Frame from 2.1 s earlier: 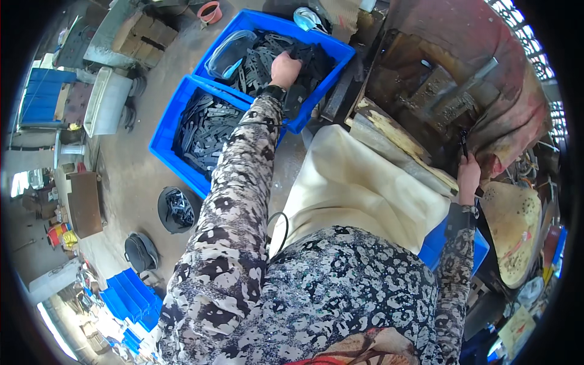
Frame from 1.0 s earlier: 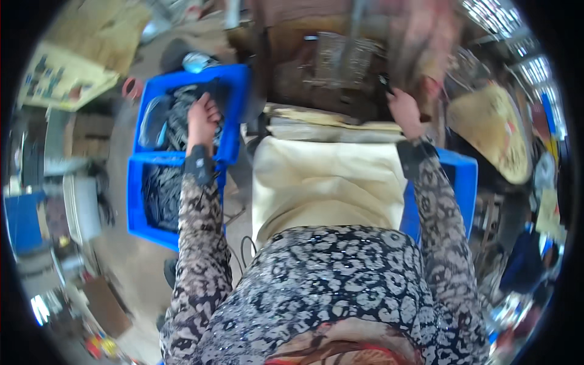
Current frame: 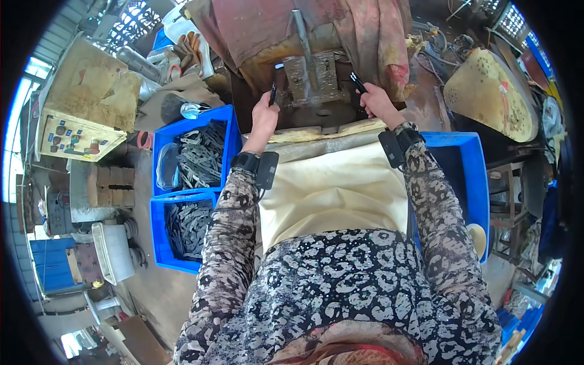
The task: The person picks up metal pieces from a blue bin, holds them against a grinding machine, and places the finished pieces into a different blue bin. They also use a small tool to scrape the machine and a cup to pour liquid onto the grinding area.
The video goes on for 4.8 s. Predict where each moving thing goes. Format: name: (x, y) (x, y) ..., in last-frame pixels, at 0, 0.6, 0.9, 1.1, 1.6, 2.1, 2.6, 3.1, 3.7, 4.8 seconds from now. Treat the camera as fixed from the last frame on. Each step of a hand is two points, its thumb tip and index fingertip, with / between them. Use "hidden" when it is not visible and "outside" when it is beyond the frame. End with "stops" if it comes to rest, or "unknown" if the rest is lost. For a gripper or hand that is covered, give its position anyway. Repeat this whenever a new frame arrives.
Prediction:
bunch of dark flat metal pieces: (359, 85) (365, 84) (349, 20) (317, 2) (305, 3) stops
thin dark metal scraper strip: (273, 96) (283, 98) (289, 99) (292, 100) stops
left hand: (276, 107)/(275, 95) (279, 111)/(284, 89) (287, 116)/(293, 109) (289, 115)/(295, 111) (294, 115)/(299, 112) stops
right hand: (362, 97)/(357, 93) (363, 90)/(368, 90) (340, 30)/(350, 30) (311, 8)/(320, 3) (302, 10)/(311, 7) stops

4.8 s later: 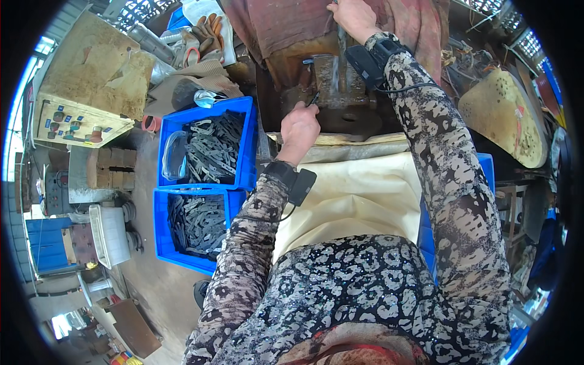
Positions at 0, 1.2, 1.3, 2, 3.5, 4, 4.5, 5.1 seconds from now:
metal clamp plate with lever handle: (342, 77) (343, 77) (342, 76) (341, 77) (343, 102) (338, 116) (345, 124) (345, 124)
bunch of dark flat metal pieces: (335, 3) (333, 1) (332, 1) hidden (351, 132) (345, 175) (367, 108) (360, 106)
thin dark metal scraper strip: (313, 99) (314, 100) (314, 100) (315, 100) (292, 77) hidden hidden hidden
dark flat metal piece: hidden hidden hidden hidden (333, 96) (333, 96) (323, 83) hidden
left hand: (310, 115)/(315, 113) (310, 115)/(316, 113) (310, 115)/(316, 113) (311, 117)/(316, 115) (296, 91)/(300, 84) (302, 105)/(303, 106) (308, 100)/(303, 104) (329, 119)/(333, 109)
right hand: (330, 7)/(340, 9) (329, 7)/(338, 10) (330, 8)/(339, 10) (339, 4)/(342, 9) (352, 134)/(352, 124) (344, 176)/(347, 166) (362, 109)/(358, 102) (356, 102)/(354, 99)

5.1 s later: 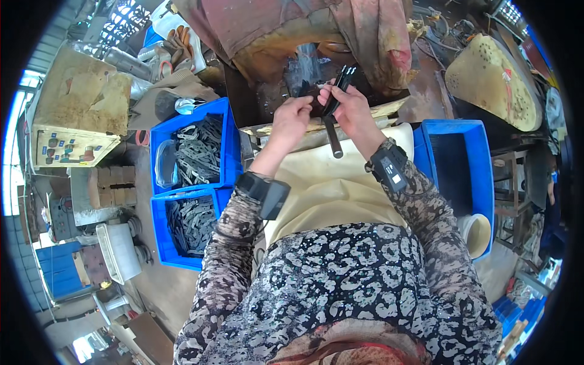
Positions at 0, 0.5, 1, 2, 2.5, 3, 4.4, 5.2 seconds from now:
metal clamp plate with lever handle: (326, 114) (326, 114) (326, 114) (321, 102) (321, 99) (321, 98) (309, 62) (309, 62)
bunch of dark flat metal pieces: (339, 89) (337, 83) (348, 96) (338, 164) (336, 165) (337, 158) (319, 18) (331, 113)
dark flat metal piece: hidden (309, 95) (296, 80) (311, 88) (313, 88) (317, 85) hidden hidden
left hand: (309, 107)/(312, 97) (310, 108)/(309, 84) (286, 95)/(292, 82) (289, 94)/(309, 84) (290, 94)/(308, 85) (281, 90)/(296, 82) (273, 101)/(277, 89) (316, 105)/(318, 100)
right hand: (335, 86)/(333, 83) (328, 86)/(327, 87) (340, 91)/(332, 91) (336, 170)/(331, 154) (337, 162)/(333, 152) (337, 152)/(332, 139) (315, 29)/(314, 22) (334, 108)/(320, 104)

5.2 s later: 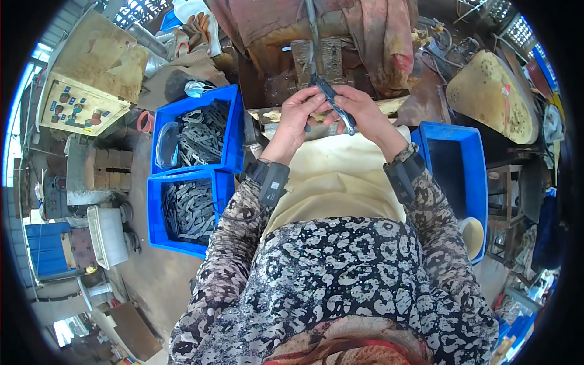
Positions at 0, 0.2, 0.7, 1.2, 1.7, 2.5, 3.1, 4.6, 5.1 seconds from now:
bunch of dark flat metal pieces: (334, 103) (333, 106) (332, 106) (330, 105) (334, 69) (346, 69) (343, 72) outside outside
thin dark metal scraper strip: (307, 127) (307, 125) (309, 121) (311, 127) (301, 102) (295, 85) (292, 74) (300, 76) (301, 77)
left hand: (320, 95)/(323, 91) (319, 99)/(322, 96) (314, 99)/(319, 95) (313, 98)/(316, 88) (305, 98)/(299, 79) (280, 87)/(285, 68) (285, 94)/(292, 88) (295, 95)/(299, 91) (297, 95)/(301, 91)
right hand: (337, 97)/(324, 94) (336, 98)/(323, 98) (339, 98)/(324, 98) (336, 101)/(324, 101) (334, 79)/(331, 83) (345, 77)/(350, 77) (344, 81)/(351, 81) outside outside

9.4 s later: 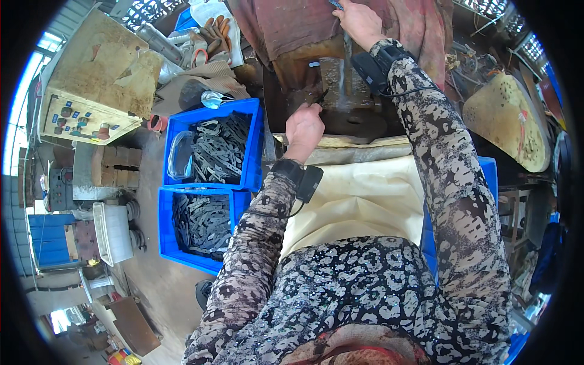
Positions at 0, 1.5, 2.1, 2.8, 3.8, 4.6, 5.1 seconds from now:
metal clamp plate with lever handle: (348, 79) (357, 117) (358, 128) (358, 128) (358, 120) (352, 103) (350, 82)
bunch of dark flat metal pieces: (338, 5) (361, 159) (380, 114) (380, 117) (356, 178) (364, 122) (352, 17)
dark flat metal piece: hidden (339, 101) (349, 93) hidden hidden hidden hidden
dark flat metal piece: hidden hidden hidden (337, 97) (343, 102) (347, 88) hidden
left hand: (314, 115)/(320, 111) (312, 106)/(313, 106) (341, 112)/(339, 115) (319, 115)/(323, 93) (318, 102)/(334, 96) (303, 103)/(307, 86) (306, 111)/(308, 84)
right hand: (336, 12)/(345, 11) (358, 170)/(360, 158) (375, 111)/(371, 105) (377, 128)/(373, 128) (356, 183)/(358, 171) (358, 127)/(362, 113) (344, 21)/(354, 20)

